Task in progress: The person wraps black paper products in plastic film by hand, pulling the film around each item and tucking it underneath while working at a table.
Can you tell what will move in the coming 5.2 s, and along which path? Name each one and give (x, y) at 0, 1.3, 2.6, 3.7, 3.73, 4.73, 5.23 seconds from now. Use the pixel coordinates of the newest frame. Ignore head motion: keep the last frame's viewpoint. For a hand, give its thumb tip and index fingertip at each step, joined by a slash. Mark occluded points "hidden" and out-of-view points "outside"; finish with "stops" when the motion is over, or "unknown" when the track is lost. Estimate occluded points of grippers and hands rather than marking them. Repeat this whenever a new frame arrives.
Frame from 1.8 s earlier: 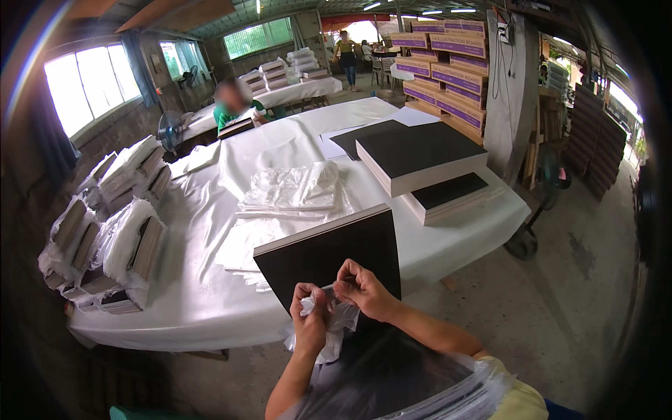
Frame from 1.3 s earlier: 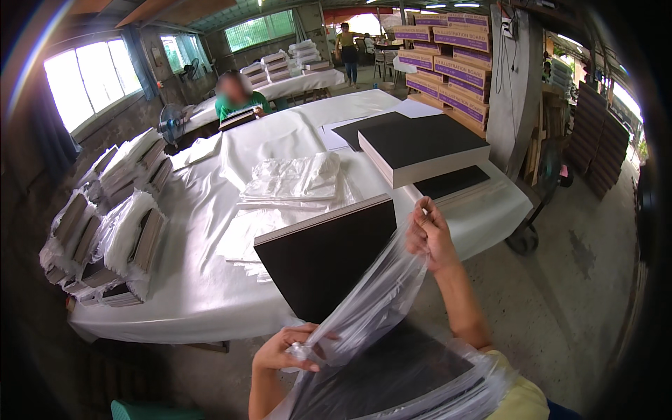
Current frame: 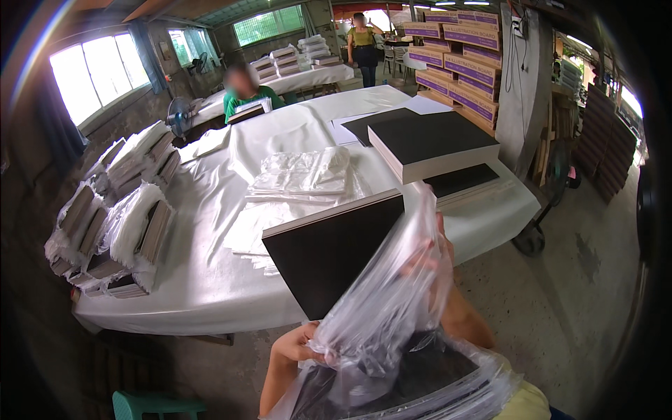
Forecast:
stack of black and white paper sheets: (334, 257) (344, 275) (346, 259) (350, 269) stops
bunch of clear plastic sleeves: (328, 352) (248, 314) (303, 353) hidden hidden hidden hidden
clear plastic sleeve: (386, 294) (341, 261) (360, 304) (380, 359) stops
left hand: (309, 363)/(319, 348) (271, 281)/(266, 248) (307, 332)/(310, 328) (315, 326)/(314, 325) stops
right hand: (453, 215)/(413, 208) (401, 234)/(404, 200) (430, 307)/(423, 294) (402, 317)/(402, 307) stops

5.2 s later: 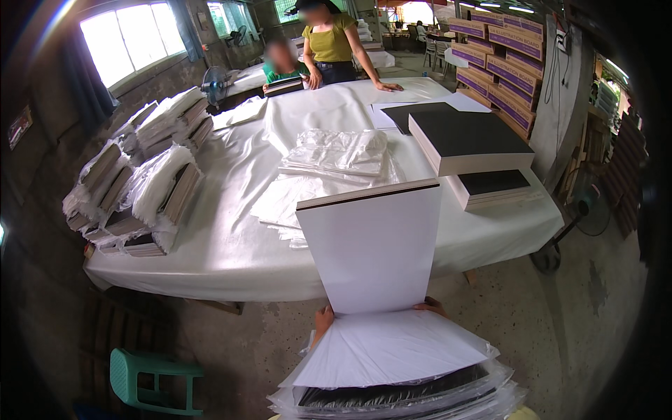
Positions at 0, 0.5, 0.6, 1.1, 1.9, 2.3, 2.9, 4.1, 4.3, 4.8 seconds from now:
stack of black and white paper sheets: (372, 254) (365, 253) (365, 253) (365, 253) (364, 253) (364, 254) (358, 245) stops
bunch of clear plastic sleeves: hidden hidden hidden hidden hidden hidden (303, 342) (375, 274) (374, 275) (376, 290)
clear plastic sleeve: (388, 348) (385, 347) (384, 347) (384, 348) (383, 349) (383, 349) (386, 370) stops
left hand: (329, 304)/(331, 308) (327, 306)/(329, 310) (326, 307)/(329, 311) (326, 306)/(329, 311) (326, 308)/(329, 311) (326, 307)/(329, 311) (298, 296)/(294, 302) (371, 247)/(375, 239) (369, 255)/(372, 242) (376, 264)/(376, 259)

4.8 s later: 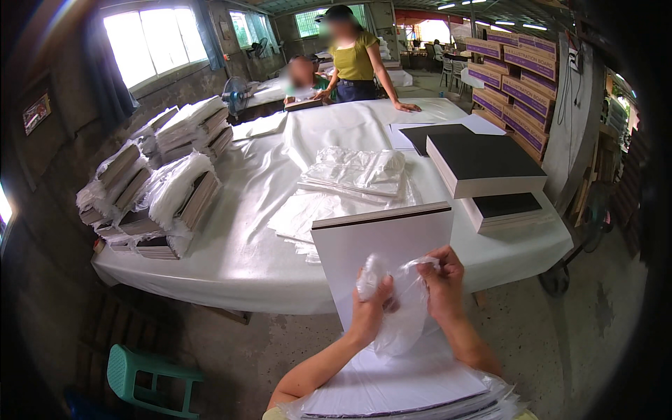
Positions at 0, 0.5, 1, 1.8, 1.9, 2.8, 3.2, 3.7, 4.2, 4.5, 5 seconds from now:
bunch of clear plastic sleeves: (391, 307) (397, 308) (396, 307) (388, 305) (386, 306) (373, 312) (381, 334) (363, 338) (267, 372) (241, 363) (386, 335)
clear plastic sleeve: hidden hidden hidden hidden hidden hidden (431, 304) (417, 312) (334, 342) (329, 337) (458, 290)
left hand: (393, 281)/(393, 277) (397, 282)/(400, 284) (401, 282)/(399, 292) (381, 276)/(389, 284) (374, 275)/(386, 282) (414, 305)/(407, 285) (407, 354)/(420, 338) (379, 365)/(394, 342) (323, 410)/(375, 389) (305, 407)/(355, 388) (389, 348)/(407, 335)
right hand: (422, 259)/(427, 263) (420, 262)/(425, 253) (414, 268)/(418, 260) (422, 260)/(420, 257) (424, 261)/(421, 263) (412, 273)/(412, 276) (452, 244)/(445, 253) (450, 245)/(447, 254) (421, 286)/(398, 296) (473, 341)/(416, 324) (539, 237)/(499, 232)

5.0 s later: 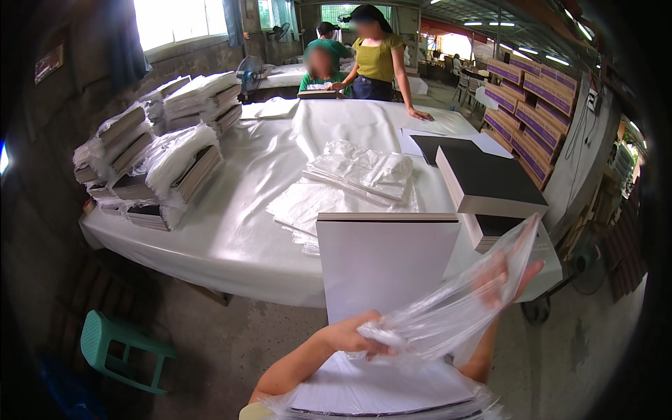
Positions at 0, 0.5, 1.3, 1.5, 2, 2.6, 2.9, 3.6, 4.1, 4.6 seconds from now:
bunch of clear plastic sleeves: (380, 338) (323, 301) (319, 310) (315, 308) (297, 259) (311, 280) (313, 304) (318, 323) (297, 350) (297, 351)
clear plastic sleeve: (457, 302) (364, 297) (383, 278) (379, 275) (387, 241) (395, 265) (395, 295) (387, 352) (381, 374) (379, 376)
left hand: (383, 352)/(399, 341) (274, 309)/(304, 243) (315, 305)/(321, 266) (315, 280)/(309, 254) (317, 250)/(320, 219) (324, 263)/(323, 251) (327, 279)/(326, 266) (326, 322)/(329, 323) (326, 316)/(321, 316) (329, 319)/(323, 317)
right hand: (539, 263)/(504, 251) (400, 334)/(387, 292) (465, 290)/(459, 271) (446, 289)/(445, 269) (465, 248)/(460, 215) (474, 271)/(474, 257) (475, 287)/(471, 262) unknown

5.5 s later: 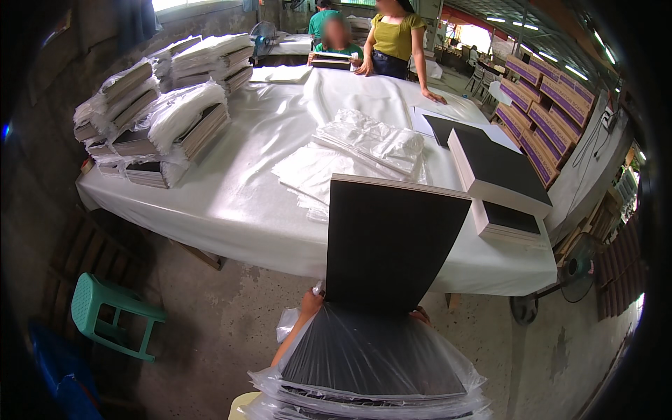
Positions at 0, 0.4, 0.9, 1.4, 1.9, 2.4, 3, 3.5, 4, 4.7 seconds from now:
bunch of clear plastic sleeves: (289, 322) (288, 323) (290, 322) (289, 320) (289, 321) (289, 322) (289, 322) (288, 321) (270, 327) (305, 224)
left hand: (323, 290)/(317, 289) (323, 290)/(317, 289) (323, 290)/(316, 289) (322, 291)/(317, 290) (321, 291)/(317, 290) (321, 291)/(316, 291) (320, 291)/(317, 290) (321, 292)/(317, 291) (301, 309)/(295, 303) (336, 225)/(358, 191)

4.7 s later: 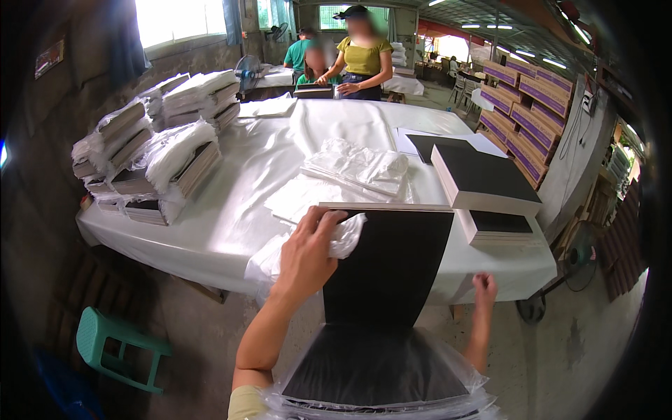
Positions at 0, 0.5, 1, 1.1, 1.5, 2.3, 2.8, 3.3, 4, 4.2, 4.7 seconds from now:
bunch of clear plastic sleeves: (294, 252) (325, 230) (312, 244) (312, 246) (307, 246) stops
left hand: (322, 251)/(339, 217) (353, 198)/(362, 171) (359, 212)/(356, 209) (358, 214)/(356, 208) (354, 216)/(363, 196) (354, 217)/(363, 195) (354, 216)/(363, 193) (356, 220)/(363, 194) stops
right hand: (472, 279)/(473, 277) (405, 178)/(410, 163) (394, 201)/(393, 203) stops

